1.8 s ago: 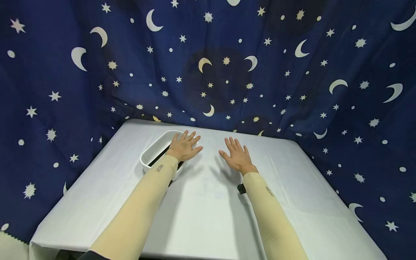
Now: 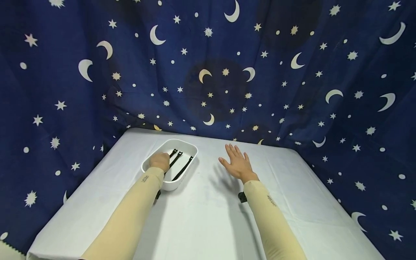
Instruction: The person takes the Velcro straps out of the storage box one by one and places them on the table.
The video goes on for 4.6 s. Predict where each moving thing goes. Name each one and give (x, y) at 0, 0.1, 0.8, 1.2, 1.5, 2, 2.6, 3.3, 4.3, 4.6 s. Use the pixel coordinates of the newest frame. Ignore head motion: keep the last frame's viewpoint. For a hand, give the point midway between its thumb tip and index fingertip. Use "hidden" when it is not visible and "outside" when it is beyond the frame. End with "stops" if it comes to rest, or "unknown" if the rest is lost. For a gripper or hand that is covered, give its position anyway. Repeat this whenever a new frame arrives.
white plastic storage box: (171, 165) (171, 165) (171, 165) (171, 165) (171, 165) (170, 163) (170, 163) (170, 163) (190, 164) (207, 166)
black Velcro strap: (172, 154) (172, 154) (172, 154) (172, 154) (172, 154) (172, 154) (172, 154) (172, 154) (188, 155) (205, 157)
left hand: (172, 163) (171, 163) (169, 165) (168, 164) (168, 164) (168, 164) (167, 164) (167, 165) (187, 165) (203, 167)

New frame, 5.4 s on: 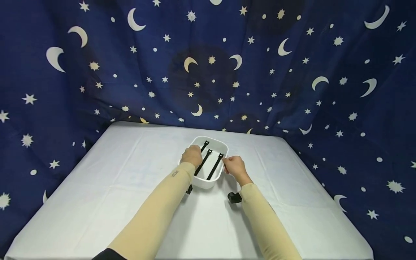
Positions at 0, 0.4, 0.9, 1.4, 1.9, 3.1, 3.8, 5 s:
black Velcro strap: (202, 149) (192, 139) (178, 153) (177, 150) (166, 159) (168, 156) stops
black Velcro strap: (203, 162) (203, 162) (203, 162) (203, 162) (203, 162) (203, 162) (206, 161) (148, 162)
left hand: (204, 156) (196, 147) (180, 145) (182, 153) (171, 160) (212, 160) (211, 163) (157, 160)

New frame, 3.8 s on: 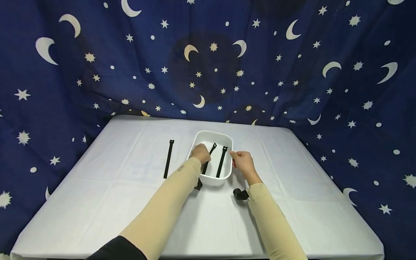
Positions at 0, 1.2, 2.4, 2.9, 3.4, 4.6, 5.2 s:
black Velcro strap: (209, 157) (149, 159) stops
black Velcro strap: (221, 162) (221, 162) (221, 162) (221, 162) (222, 161) (204, 140) (148, 141)
left hand: (214, 158) (158, 155) (218, 150) (226, 165) (227, 171) (209, 147) (155, 146)

